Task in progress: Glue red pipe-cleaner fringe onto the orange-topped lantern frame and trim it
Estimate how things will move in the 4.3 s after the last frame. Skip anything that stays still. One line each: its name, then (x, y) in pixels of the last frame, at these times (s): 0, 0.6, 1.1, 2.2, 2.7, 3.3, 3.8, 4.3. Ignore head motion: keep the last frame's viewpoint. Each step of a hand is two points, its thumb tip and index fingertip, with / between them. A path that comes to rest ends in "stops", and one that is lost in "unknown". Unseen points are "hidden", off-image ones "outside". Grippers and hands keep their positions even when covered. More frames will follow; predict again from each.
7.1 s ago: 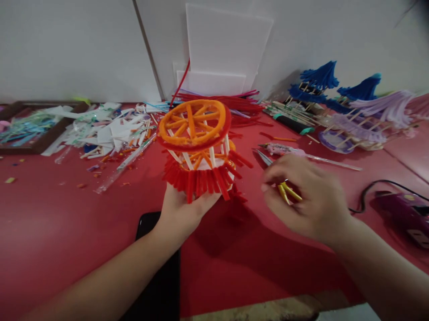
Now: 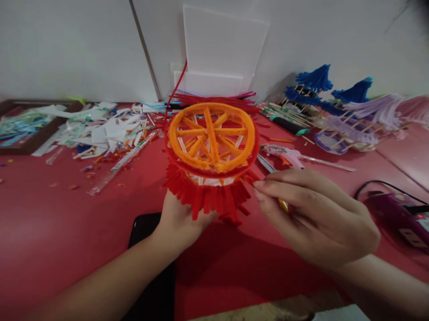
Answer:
orange and red pipe-cleaner lantern: hidden (215, 164) (219, 164) (191, 151) (199, 153) (212, 160) (219, 165) (220, 166)
short red pipe-cleaner piece: (251, 179) (246, 190) (249, 192) hidden hidden hidden hidden hidden
short red pipe-cleaner piece: hidden hidden hidden hidden (256, 171) (247, 186) (250, 193) (250, 196)
right hand: (263, 191)/(253, 194) (261, 195)/(254, 198) (262, 197)/(260, 198) (249, 203)/(248, 202) (265, 178)/(262, 176) (260, 193)/(252, 193) (266, 186)/(257, 200) (265, 190)/(257, 204)

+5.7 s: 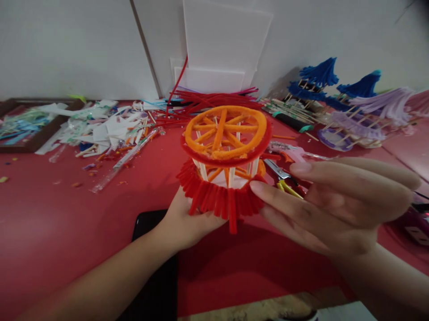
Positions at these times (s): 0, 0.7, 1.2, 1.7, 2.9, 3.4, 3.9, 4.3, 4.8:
orange and red pipe-cleaner lantern: (225, 164) (226, 164) (229, 167) (236, 169) (249, 182) (254, 185) (214, 158) (204, 153) (201, 153)
left hand: (234, 217)/(231, 186) (236, 217)/(232, 181) (239, 217)/(235, 184) (242, 224)/(240, 187) (245, 236)/(248, 198) (239, 239)/(249, 195) (231, 206)/(217, 180) (224, 194)/(210, 186) (224, 196)/(214, 185)

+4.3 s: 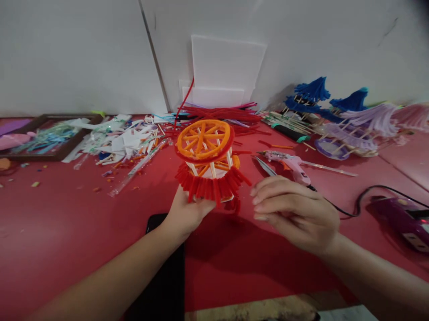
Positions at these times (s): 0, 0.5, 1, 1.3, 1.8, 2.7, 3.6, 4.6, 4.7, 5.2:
orange and red pipe-cleaner lantern: (209, 161) (206, 162) (202, 163) (202, 164) (204, 168) (201, 162) (201, 160) (198, 159) (200, 161) (207, 160)
pink hot glue gun: (288, 166) (288, 166) (288, 166) (288, 166) (288, 166) (288, 166) (288, 166) (303, 202) (305, 208) (299, 217)
left hand: (226, 197)/(214, 189) (226, 198)/(218, 189) (225, 198)/(210, 188) (219, 193)/(203, 174) (215, 194)/(195, 172) (214, 190)/(199, 171) (202, 183)/(193, 180) (214, 193)/(199, 178) (211, 195)/(191, 174) (221, 200)/(209, 181)
right hand: (259, 211)/(257, 214) (237, 227)/(246, 225) (246, 212)/(247, 212) (249, 190)/(245, 180) (255, 173)/(257, 187) (270, 146)/(272, 168) (244, 140)/(244, 134) unknown

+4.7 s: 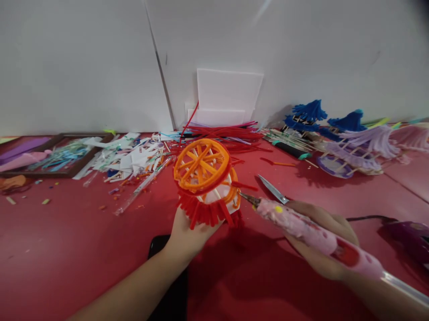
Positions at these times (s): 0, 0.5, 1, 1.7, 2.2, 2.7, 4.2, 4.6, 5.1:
pink hot glue gun: (314, 236) (307, 247) (308, 249) (315, 246) (316, 238) (316, 236) (310, 254) (316, 250) (321, 239)
left hand: (217, 217)/(197, 194) (227, 223)/(215, 204) (225, 226)/(208, 203) (227, 223)/(210, 204) (226, 223)/(215, 202) (222, 222)/(212, 202) (227, 220)/(211, 204) (232, 219)/(220, 201) (231, 220)/(219, 198)
right hand: (288, 229)/(281, 220) (288, 235)/(282, 225) (290, 233)/(284, 227) (294, 233)/(290, 229) (293, 227)/(295, 226) (289, 222)/(295, 223) (295, 230)/(287, 229) (297, 229)/(293, 228) (297, 227)/(295, 225)

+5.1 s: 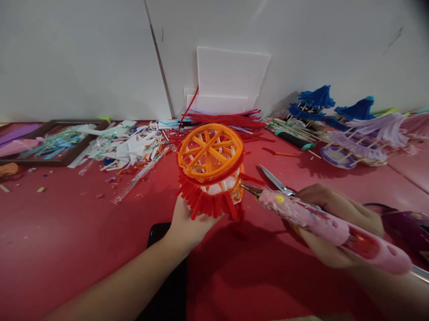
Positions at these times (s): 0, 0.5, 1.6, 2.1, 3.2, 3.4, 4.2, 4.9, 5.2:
orange and red pipe-cleaner lantern: (210, 170) (211, 170) (211, 169) (210, 169) (208, 170) (199, 166) stops
pink hot glue gun: (326, 226) (325, 224) (318, 238) (324, 238) (313, 224) (326, 211) (295, 177) stops
left hand: (232, 208)/(219, 186) (230, 209)/(216, 184) (231, 207)/(217, 189) (228, 209)/(207, 192) (231, 213)/(212, 190) (221, 198)/(204, 180) (216, 191)/(200, 177) (217, 191)/(202, 179) (220, 193)/(205, 180)
right hand: (299, 214)/(298, 212) (295, 213)/(298, 209) (296, 217)/(295, 221) (302, 218)/(293, 211) (298, 215)/(293, 208) (298, 199)/(297, 193) (298, 167)/(304, 166) (244, 207)/(236, 209) (250, 202)/(242, 200)

